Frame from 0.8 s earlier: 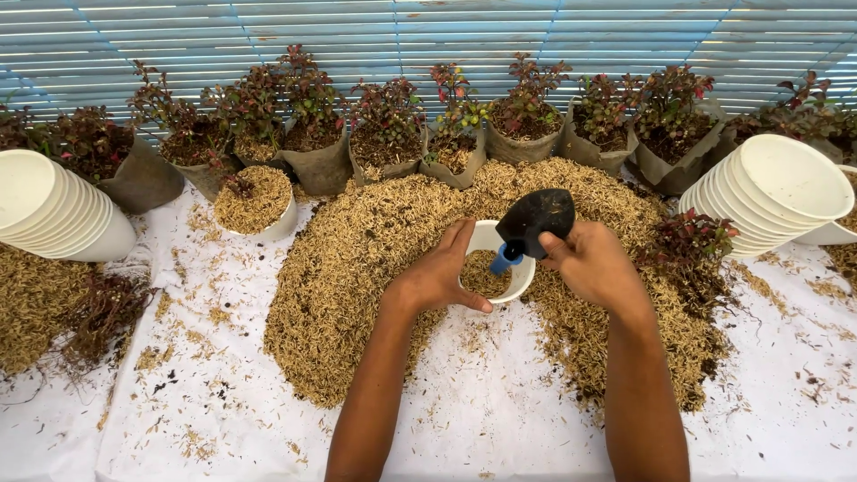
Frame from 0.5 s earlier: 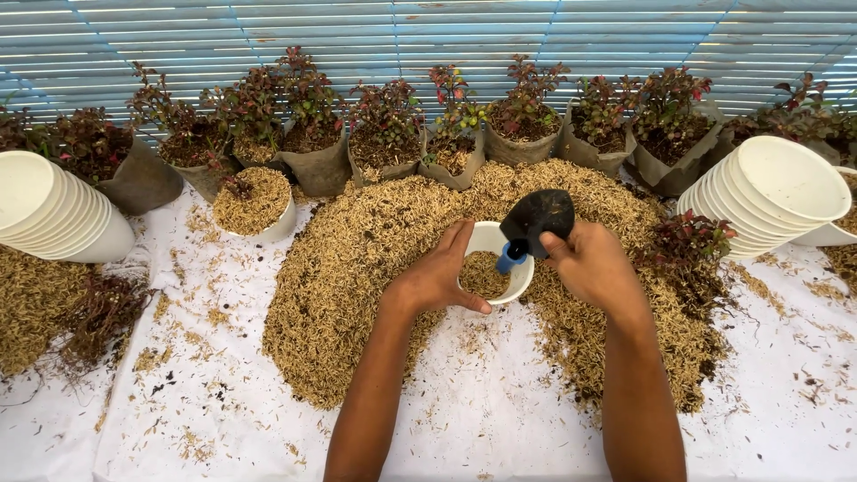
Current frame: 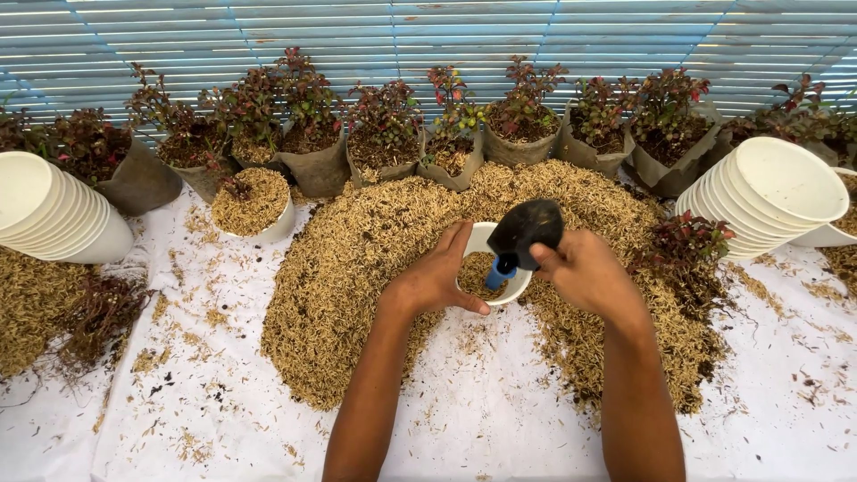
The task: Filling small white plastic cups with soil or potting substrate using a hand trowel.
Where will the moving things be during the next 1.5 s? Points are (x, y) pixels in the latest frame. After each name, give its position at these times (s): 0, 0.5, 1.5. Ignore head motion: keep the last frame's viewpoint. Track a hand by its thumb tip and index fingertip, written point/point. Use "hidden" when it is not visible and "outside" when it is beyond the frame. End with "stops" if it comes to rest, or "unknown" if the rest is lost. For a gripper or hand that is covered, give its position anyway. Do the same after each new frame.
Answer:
black hand trowel with blue handle: (521, 238) (523, 232) (546, 210)
right hand: (540, 257)/(526, 256) (539, 248)/(529, 250) (545, 212)/(542, 208)

